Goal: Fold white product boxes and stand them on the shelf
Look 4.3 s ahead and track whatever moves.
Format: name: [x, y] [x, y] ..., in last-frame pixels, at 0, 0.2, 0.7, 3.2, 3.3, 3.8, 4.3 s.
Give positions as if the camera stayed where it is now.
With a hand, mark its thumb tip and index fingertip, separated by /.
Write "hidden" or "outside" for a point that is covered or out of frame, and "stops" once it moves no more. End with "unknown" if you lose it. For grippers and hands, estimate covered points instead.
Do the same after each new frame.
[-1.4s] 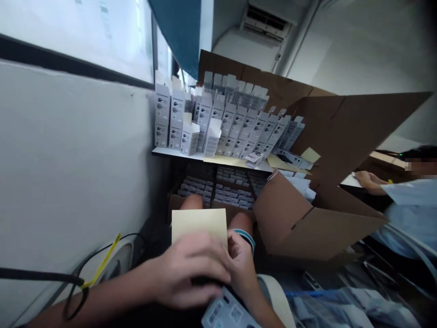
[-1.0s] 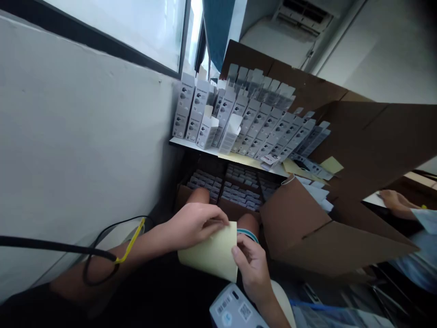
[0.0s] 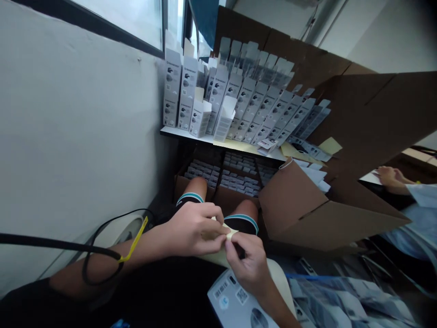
yellow sticker sheet: [213, 253] [212, 254] [211, 251] [245, 141] [247, 140] stops
tall white product box: [240, 306] [240, 306] [240, 306] hidden hidden hidden [233, 236]
right hand: [226, 239]/[232, 260] [226, 239]/[232, 259] [226, 241]/[227, 255] [280, 145]/[292, 145] [279, 147]/[290, 145] unknown

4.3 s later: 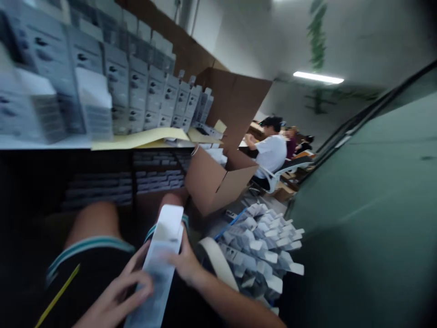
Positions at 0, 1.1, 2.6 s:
tall white product box: [158, 269] [129, 273] [134, 248]
left hand: [154, 290]/[154, 289] [132, 270]/[141, 266] [135, 302]/[138, 251]
right hand: [161, 258]/[176, 222] [139, 269]/[147, 272] [136, 298]/[135, 297]

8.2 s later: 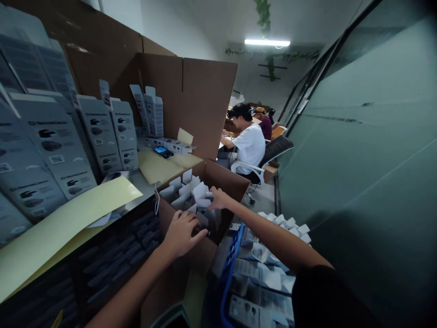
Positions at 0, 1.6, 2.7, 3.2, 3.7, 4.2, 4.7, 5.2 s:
yellow sticker sheet: [75, 219] [75, 219] [75, 219] [75, 219] [75, 219] [66, 229] [93, 325] outside
left hand: [206, 230]/[200, 230] [203, 234]/[199, 232] outside outside outside outside unknown
right hand: [207, 211]/[210, 193] [201, 218]/[201, 199] unknown

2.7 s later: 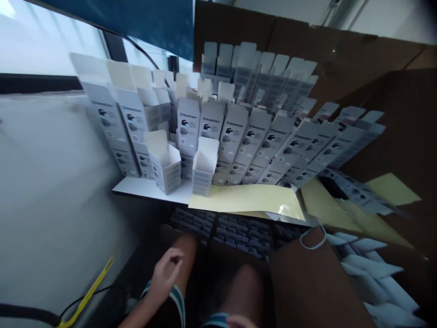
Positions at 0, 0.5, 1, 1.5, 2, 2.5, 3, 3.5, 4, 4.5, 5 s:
yellow sticker sheet: [259, 199] [259, 199] [259, 199] [257, 200] [246, 277] outside outside hidden hidden hidden hidden
left hand: [181, 260]/[182, 258] [206, 189]/[189, 168] [205, 190]/[194, 174] [202, 191]/[187, 177] [202, 191]/[183, 172] [196, 293]/[200, 275] outside unknown

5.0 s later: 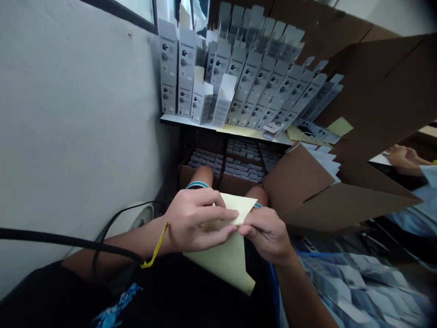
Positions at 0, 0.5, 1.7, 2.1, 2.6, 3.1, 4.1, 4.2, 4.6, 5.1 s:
yellow sticker sheet: [222, 241] [221, 247] [220, 241] [222, 229] [250, 197] [248, 173] [261, 125] stops
left hand: [235, 227]/[239, 217] [234, 222]/[236, 230] [231, 212]/[227, 220] [222, 190]/[222, 199] [234, 191]/[232, 200] [235, 166]/[233, 173] [235, 163]/[233, 173] [235, 161]/[234, 170] [238, 150]/[238, 153] [226, 119]/[214, 107]
right hand: [239, 231]/[239, 240] [234, 234]/[232, 239] [235, 229]/[237, 239] [244, 207]/[250, 223] [299, 172]/[290, 183] [271, 154]/[268, 157] [266, 132]/[261, 141] [259, 139]/[255, 147] [244, 152]/[243, 159] [253, 147]/[252, 156]

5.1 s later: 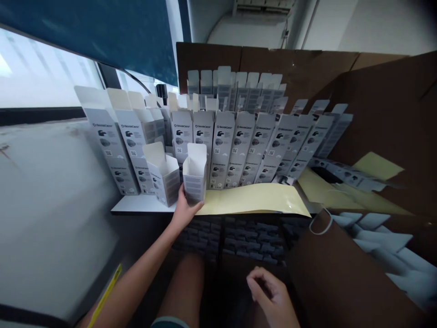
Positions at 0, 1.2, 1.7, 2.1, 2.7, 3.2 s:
short white product box: [195, 176] [201, 174] [205, 175] [204, 184] outside hidden
left hand: [202, 200]/[185, 183] [208, 201]/[199, 181] [210, 198]/[204, 184] [216, 210]/[207, 194] outside/[209, 308] unknown
right hand: [248, 276]/[250, 289] [283, 275]/[276, 279] [282, 276]/[277, 283] [281, 289]/[273, 285] outside unknown

